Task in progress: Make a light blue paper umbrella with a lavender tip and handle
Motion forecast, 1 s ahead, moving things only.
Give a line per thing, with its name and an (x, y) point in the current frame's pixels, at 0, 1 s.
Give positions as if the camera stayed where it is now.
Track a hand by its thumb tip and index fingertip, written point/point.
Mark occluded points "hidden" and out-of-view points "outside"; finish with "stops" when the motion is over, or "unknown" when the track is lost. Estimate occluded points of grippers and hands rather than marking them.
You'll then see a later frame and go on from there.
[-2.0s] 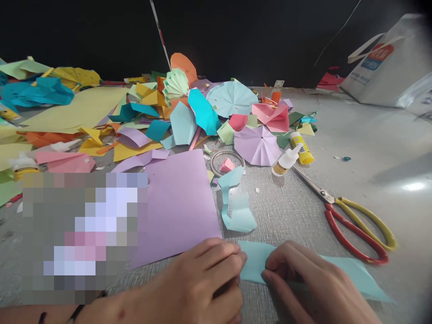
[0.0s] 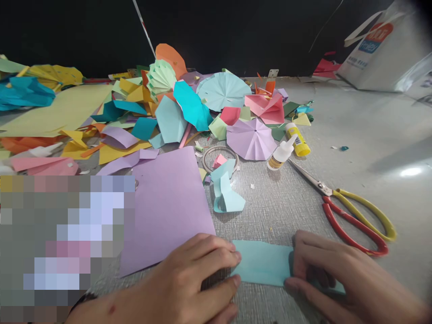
right hand: (288, 276)/(301, 291) (273, 268)/(282, 288)

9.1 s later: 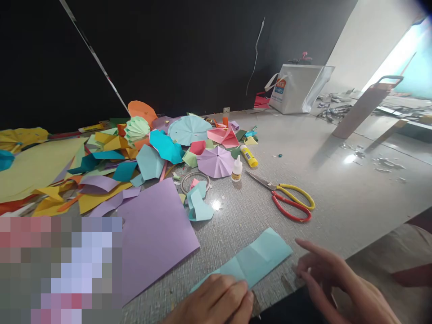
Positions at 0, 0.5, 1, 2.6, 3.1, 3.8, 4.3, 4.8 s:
light blue paper strip: hidden (244, 262) (252, 272) (246, 257) (256, 225) (242, 250) (245, 250) (244, 242)
right hand: (305, 276)/(295, 246) (284, 234)/(279, 229) (282, 239)/(277, 239) (258, 258)/(239, 254) (276, 243)/(252, 236) (264, 279)/(248, 273) (254, 264)/(248, 264) (252, 260)/(243, 257)

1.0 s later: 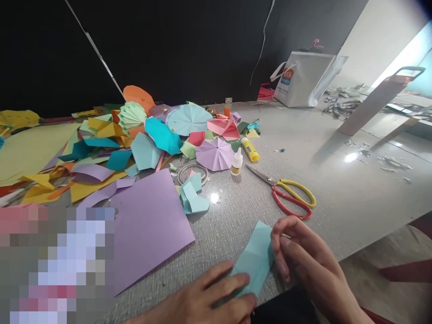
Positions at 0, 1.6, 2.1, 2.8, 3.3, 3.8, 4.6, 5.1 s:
light blue paper strip: (248, 268) (243, 253) (255, 221) (239, 246) (242, 245) (241, 237) (237, 238) (237, 239)
left hand: (248, 317)/(256, 312) (218, 297)/(232, 290) (209, 287)/(233, 269) (217, 277)/(228, 277) (222, 271)/(226, 275) (215, 257)/(224, 266) (214, 252)/(219, 259) (215, 259)/(220, 263)
right hand: (281, 236)/(277, 236) (255, 255)/(236, 250) (275, 241)/(251, 233) (260, 277)/(245, 269) (251, 260)/(245, 260) (249, 256)/(240, 252) (245, 258)/(240, 258) (251, 257)/(241, 262)

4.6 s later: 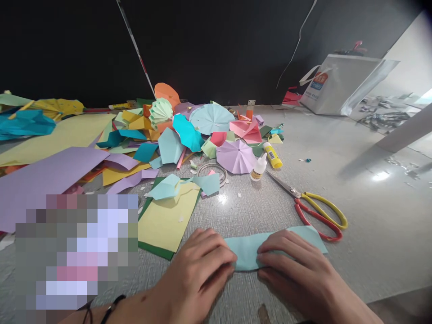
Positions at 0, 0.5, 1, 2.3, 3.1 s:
light blue paper strip: (257, 249) (257, 251) (256, 252) (260, 249) (265, 259)
left hand: (231, 259)/(237, 269) (231, 267)/(238, 274) (231, 266)/(237, 282) (223, 263)/(239, 272) (221, 270)/(248, 274)
right hand: (264, 273)/(259, 272) (270, 273)/(259, 276) (271, 274)/(261, 280) (274, 272)/(259, 269) (306, 276)/(278, 275)

